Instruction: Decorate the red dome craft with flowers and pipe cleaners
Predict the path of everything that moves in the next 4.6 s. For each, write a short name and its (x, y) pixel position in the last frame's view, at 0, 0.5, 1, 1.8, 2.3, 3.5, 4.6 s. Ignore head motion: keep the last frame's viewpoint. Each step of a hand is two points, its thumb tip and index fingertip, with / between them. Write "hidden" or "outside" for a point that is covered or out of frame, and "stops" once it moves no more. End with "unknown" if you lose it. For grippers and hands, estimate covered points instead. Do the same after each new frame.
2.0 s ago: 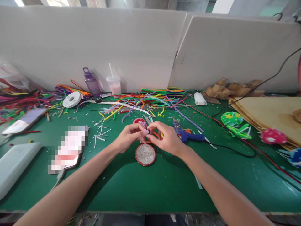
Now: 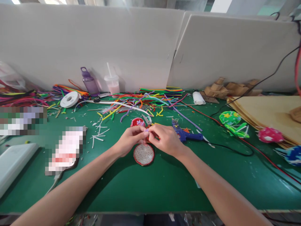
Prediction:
left hand: (150, 134)/(148, 135) (149, 135)/(147, 135) (148, 137)/(147, 138) (148, 136)/(146, 137) (149, 137)/(146, 139) (147, 132)/(146, 133) (145, 129)/(144, 135)

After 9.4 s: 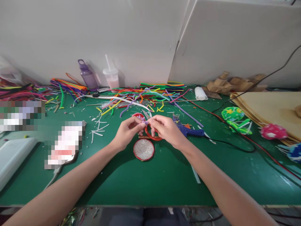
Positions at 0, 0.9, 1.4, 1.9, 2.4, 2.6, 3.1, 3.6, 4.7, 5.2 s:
small purple pipe cleaner flower: (146, 123) (147, 124) (146, 125) (146, 123) (147, 124) (147, 125) (148, 127) stops
left hand: (145, 124)/(143, 128) (145, 126)/(145, 129) (146, 126)/(145, 129) (146, 123)/(144, 128) (146, 124)/(144, 127) (148, 125)/(145, 128) (150, 129)/(147, 131) (147, 126)/(145, 131) stops
right hand: (149, 122)/(148, 127) (147, 127)/(148, 128) (148, 126)/(148, 129) (150, 121)/(149, 125) (146, 126)/(152, 135) (147, 127)/(151, 135) (149, 130)/(158, 136) (147, 130)/(150, 138) (148, 131)/(155, 140) (148, 128)/(156, 137)

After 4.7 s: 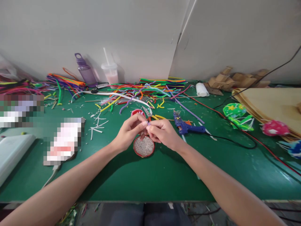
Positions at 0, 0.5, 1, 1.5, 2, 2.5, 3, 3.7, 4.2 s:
small purple pipe cleaner flower: (149, 124) (148, 126) (147, 124) (147, 124) (148, 126) (149, 126) (150, 127) (150, 128) (150, 131)
left hand: (147, 123)/(145, 127) (148, 123)/(145, 130) (150, 128)/(146, 127) (148, 126)/(147, 127) (149, 126)/(147, 129) (153, 129)/(150, 131) (153, 131)/(148, 133) (152, 129)/(150, 132) (150, 131)/(149, 137)
right hand: (148, 128)/(155, 137) (148, 125)/(156, 133) (150, 124)/(158, 131) (150, 124)/(157, 132) (150, 125)/(158, 132) (151, 126)/(162, 132) (150, 127)/(162, 133) (150, 125)/(154, 131) (149, 127)/(152, 134)

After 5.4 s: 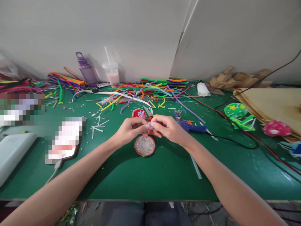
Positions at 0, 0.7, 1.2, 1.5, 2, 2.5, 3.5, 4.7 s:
right hand: (151, 123)/(154, 131) (153, 125)/(156, 131) (151, 127)/(155, 131) (154, 124)/(155, 131) (151, 128)/(159, 133) (151, 124)/(159, 132) (153, 130)/(156, 137) (151, 128)/(153, 134)

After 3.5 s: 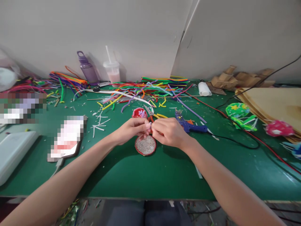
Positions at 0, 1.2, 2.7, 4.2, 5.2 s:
small purple pipe cleaner flower: (151, 127) (149, 126) (149, 121) (150, 120) (148, 123)
left hand: (151, 125)/(148, 132) (149, 124)/(146, 132) (148, 124)/(148, 125) (151, 123)/(147, 126) (149, 120)/(145, 128)
right hand: (153, 129)/(157, 136) (151, 127)/(153, 133) (150, 122)/(153, 129) (152, 124)/(152, 132) (150, 126)/(151, 130)

